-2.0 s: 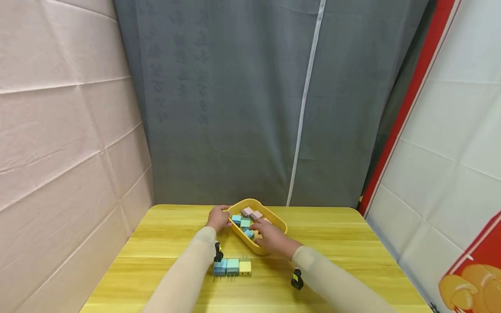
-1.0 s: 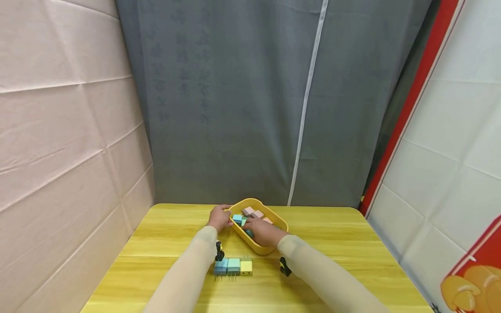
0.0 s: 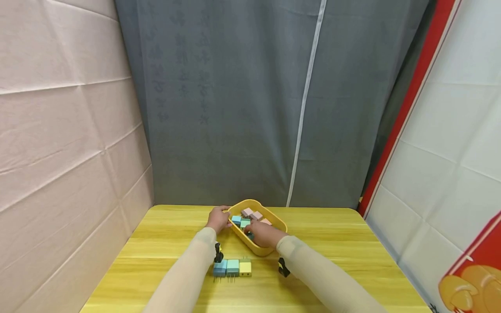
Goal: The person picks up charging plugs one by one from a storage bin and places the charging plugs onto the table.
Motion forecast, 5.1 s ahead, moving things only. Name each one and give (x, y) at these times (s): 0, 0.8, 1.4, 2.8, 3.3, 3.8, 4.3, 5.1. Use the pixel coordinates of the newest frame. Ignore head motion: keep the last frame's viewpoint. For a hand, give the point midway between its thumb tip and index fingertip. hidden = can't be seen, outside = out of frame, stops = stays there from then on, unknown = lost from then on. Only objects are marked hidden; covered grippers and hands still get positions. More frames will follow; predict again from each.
blue charging plug: (250, 236) (253, 234) (255, 231) (256, 246) (257, 253) (257, 259) (256, 263) (257, 267)
right hand: (247, 238) (249, 237) (250, 233) (251, 250) (252, 257) (252, 264) (253, 268) (254, 271)

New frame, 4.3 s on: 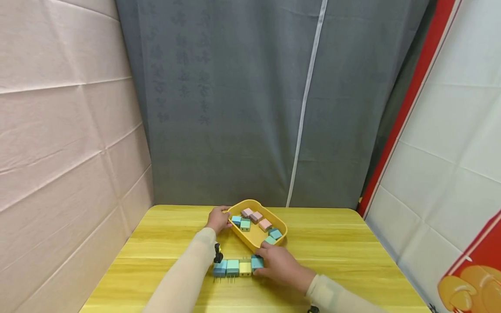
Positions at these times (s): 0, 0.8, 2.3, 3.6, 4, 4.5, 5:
mint green charging plug: (270, 241) (270, 241) (270, 241) hidden hidden hidden (257, 239)
right hand: (254, 268) (254, 272) (255, 269) (264, 245) (263, 246) (263, 244) (258, 241)

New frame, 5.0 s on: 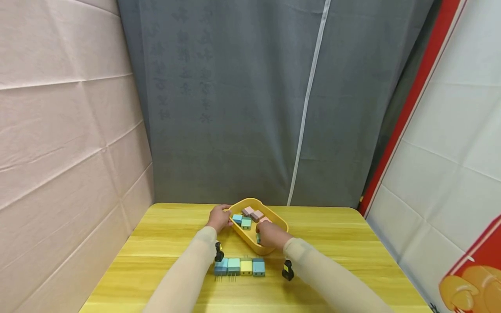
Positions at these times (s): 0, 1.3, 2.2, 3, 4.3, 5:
mint green charging plug: (258, 237) (257, 236) (257, 228) (267, 236) (271, 249) (270, 258)
right hand: (259, 239) (258, 240) (254, 232) (263, 241) (265, 255) (265, 264)

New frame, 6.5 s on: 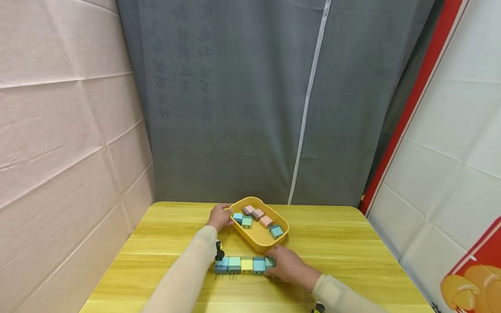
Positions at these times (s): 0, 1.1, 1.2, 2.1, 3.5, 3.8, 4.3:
right hand: (264, 269) (271, 246) (271, 240) (273, 234) (270, 237) (271, 233) (277, 229)

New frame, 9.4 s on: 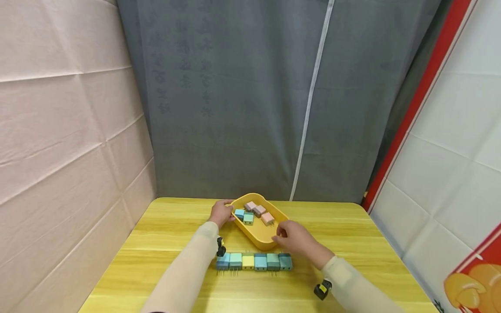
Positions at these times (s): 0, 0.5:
right hand: (275, 241) (262, 228)

